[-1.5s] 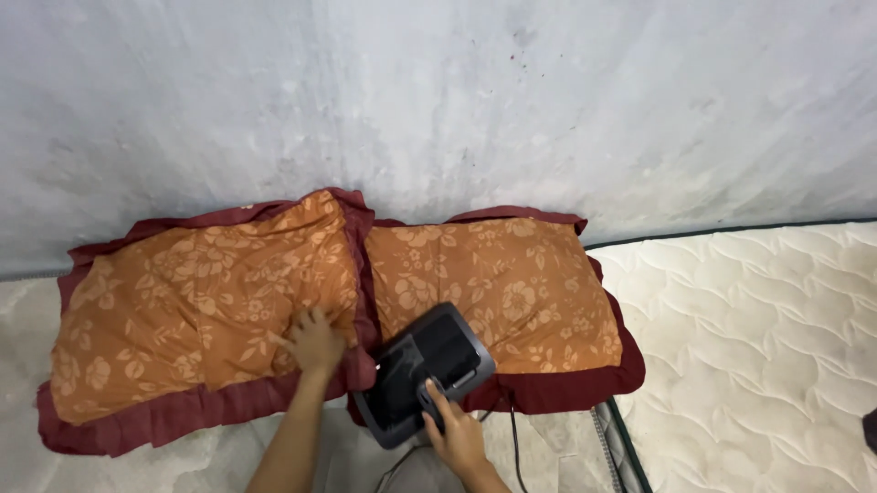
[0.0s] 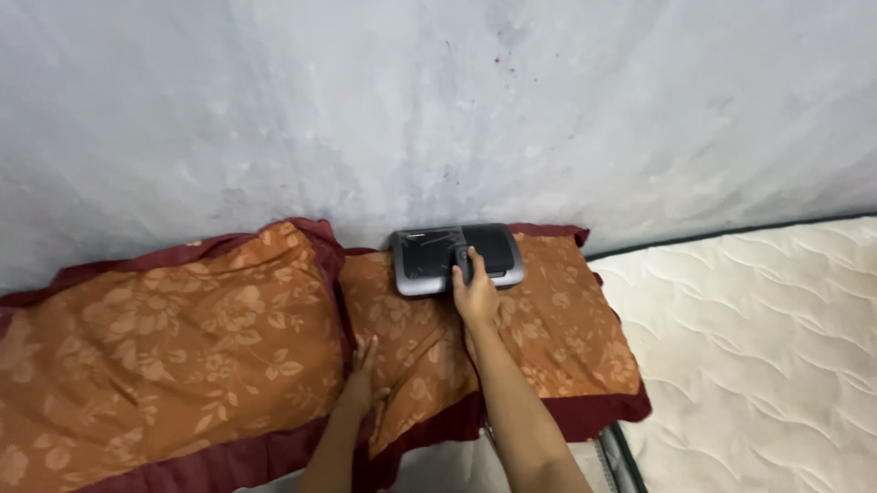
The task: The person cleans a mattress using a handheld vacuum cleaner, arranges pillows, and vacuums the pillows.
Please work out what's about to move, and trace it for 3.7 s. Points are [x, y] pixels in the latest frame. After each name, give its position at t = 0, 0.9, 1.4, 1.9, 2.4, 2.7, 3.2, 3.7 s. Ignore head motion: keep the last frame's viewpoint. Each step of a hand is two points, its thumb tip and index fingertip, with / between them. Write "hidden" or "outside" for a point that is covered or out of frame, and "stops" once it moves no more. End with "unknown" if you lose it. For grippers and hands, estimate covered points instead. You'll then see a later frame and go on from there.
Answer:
black and grey handheld vacuum cleaner: [456, 260] [530, 405] [542, 276] [581, 268] [583, 371] [567, 426] [607, 336] [593, 263]
left hand: [387, 393]/[374, 339] [446, 357]/[432, 307] [464, 370]/[441, 308] [464, 375]/[445, 310] [462, 377]/[437, 310] [521, 357]/[489, 299] [518, 373]/[506, 306] [517, 373]/[504, 307]
right hand: [457, 269]/[474, 249] [557, 440]/[571, 409] [542, 289]/[566, 282] [610, 277]/[620, 272] [589, 413]/[611, 399] [575, 469]/[596, 447] [629, 366]/[641, 351] [620, 277]/[626, 267]

